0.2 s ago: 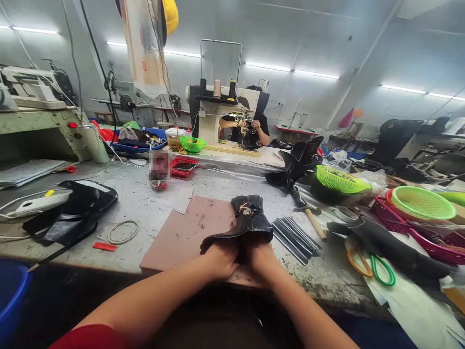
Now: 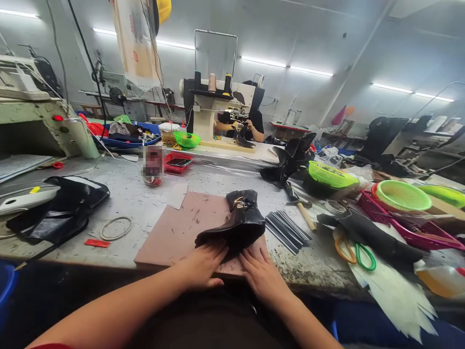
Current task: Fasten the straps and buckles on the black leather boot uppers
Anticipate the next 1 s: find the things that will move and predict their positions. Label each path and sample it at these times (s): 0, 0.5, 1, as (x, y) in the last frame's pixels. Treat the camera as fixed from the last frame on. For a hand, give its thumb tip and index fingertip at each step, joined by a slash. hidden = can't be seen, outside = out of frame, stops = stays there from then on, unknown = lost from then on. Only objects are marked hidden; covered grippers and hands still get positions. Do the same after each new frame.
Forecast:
left hand: (223, 284)/(229, 250) (223, 249)/(229, 241) (222, 259)/(224, 240)
right hand: (247, 269)/(238, 257) (244, 247)/(235, 240) (245, 256)/(235, 244)

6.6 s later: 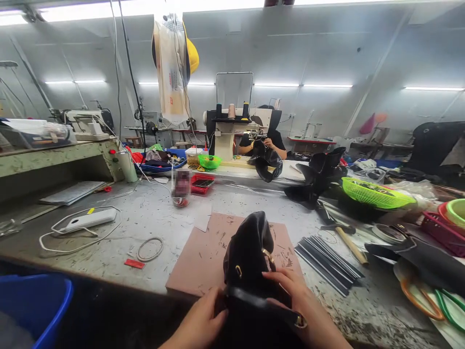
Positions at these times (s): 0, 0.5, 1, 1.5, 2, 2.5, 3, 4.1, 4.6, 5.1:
black leather boot upper with gold buckle: (251, 267) (262, 269) (262, 269) (261, 266) (263, 268) (266, 265) (270, 266) (284, 280) (290, 274) (281, 276)
left hand: (233, 310)/(235, 301) (237, 319)/(254, 315) (249, 289)/(245, 298) (247, 292)/(240, 300) (254, 302)/(248, 309) (262, 315)/(259, 320) (258, 306)/(257, 312) (274, 326)/(275, 304) (277, 316)/(273, 293) (266, 328)/(258, 336)
right hand: (268, 302)/(262, 279) (272, 293)/(273, 284) (271, 303)/(279, 291) (271, 306)/(276, 295) (270, 309)/(272, 301) (268, 320)/(272, 309) (268, 321)/(272, 315) (324, 297)/(313, 307) (262, 291)/(244, 274) (269, 301)/(253, 300)

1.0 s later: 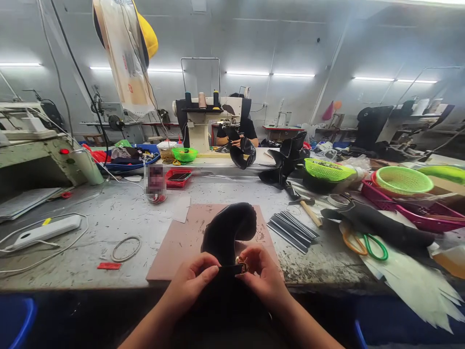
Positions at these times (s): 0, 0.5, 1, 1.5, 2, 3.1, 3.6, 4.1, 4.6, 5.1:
black leather boot upper with gold buckle: (227, 244) (226, 242) (227, 243) (231, 241) (233, 240) (244, 249) (247, 242) (241, 246) (236, 253) (239, 254)
left hand: (217, 264)/(217, 273) (217, 267)/(213, 276) (223, 274)/(220, 282) (230, 282)/(230, 288) (227, 277)/(228, 282) (242, 289)/(243, 272) (243, 280)/(240, 263) (234, 292)/(227, 299) (230, 294)/(224, 301) (224, 294)/(222, 312)
right hand: (238, 271)/(245, 261) (238, 274)/(242, 264) (237, 276)/(239, 270) (235, 285)/(239, 276) (234, 286)/(238, 281) (273, 254)/(267, 264) (227, 262)/(210, 251) (236, 270)/(222, 273) (233, 270)/(231, 272) (241, 295)/(231, 295)

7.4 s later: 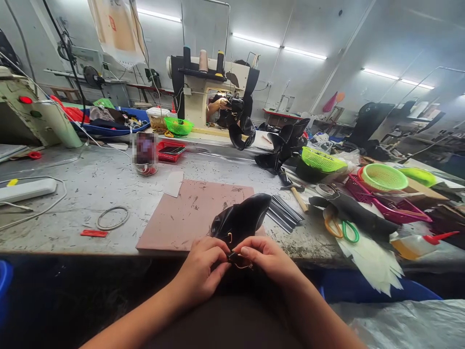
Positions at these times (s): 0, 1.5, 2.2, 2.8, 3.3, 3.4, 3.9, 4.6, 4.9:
left hand: (224, 262)/(223, 269) (226, 256)/(228, 259) (227, 260)/(225, 261) (227, 259)/(231, 254) (230, 261)/(235, 266) (229, 260)/(233, 263) (232, 259)/(232, 259) (234, 254)/(226, 257) (228, 250)/(224, 255)
right hand: (238, 251)/(234, 254) (236, 254)/(244, 252) (236, 252)/(246, 255) (238, 248)/(245, 251) (243, 237)/(247, 242) (241, 237)/(247, 240) (238, 242)/(246, 246) (237, 260)/(233, 244) (242, 254)/(239, 245)

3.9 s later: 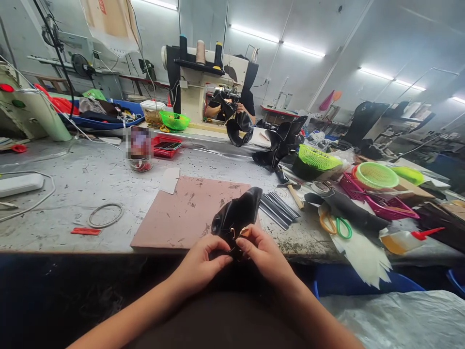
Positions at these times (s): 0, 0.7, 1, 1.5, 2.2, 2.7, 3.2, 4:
black leather boot upper with gold buckle: (235, 221) (236, 220) (238, 219) (233, 223) (238, 231) (240, 227) stops
left hand: (229, 257)/(229, 257) (231, 252)/(223, 255) (226, 248)/(221, 253) (227, 256)/(226, 259) (229, 264)/(232, 269) (236, 261)/(234, 267) (233, 260)/(226, 265) (233, 249)/(225, 253)
right hand: (236, 240)/(243, 244) (234, 259)/(230, 242) (239, 252)/(236, 242) (237, 248)/(241, 256) (252, 258)/(238, 261) (249, 253)/(243, 251) (240, 265)/(242, 260) (233, 260)/(233, 247)

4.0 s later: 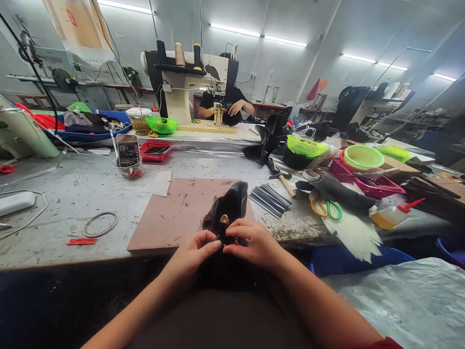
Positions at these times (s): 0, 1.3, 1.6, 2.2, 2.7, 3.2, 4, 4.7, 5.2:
black leather boot upper with gold buckle: (225, 221) (222, 219) (221, 220) (222, 221) (200, 209) (213, 204) (209, 208) (202, 217) (200, 219)
left hand: (221, 241)/(215, 246) (224, 252)/(226, 253) (220, 254)/(224, 255) (212, 251)/(215, 246) (212, 261)/(222, 243) (213, 203)/(218, 203) (217, 219)/(218, 219) (219, 231)/(218, 238) (216, 234)/(219, 240)
right hand: (223, 251)/(222, 239) (232, 241)/(230, 246) (229, 240)/(231, 245) (224, 247)/(230, 238) (223, 220)/(223, 221) (239, 188)/(233, 190) (232, 217)/(230, 223) (232, 232)/(231, 234) (229, 234)/(235, 229)

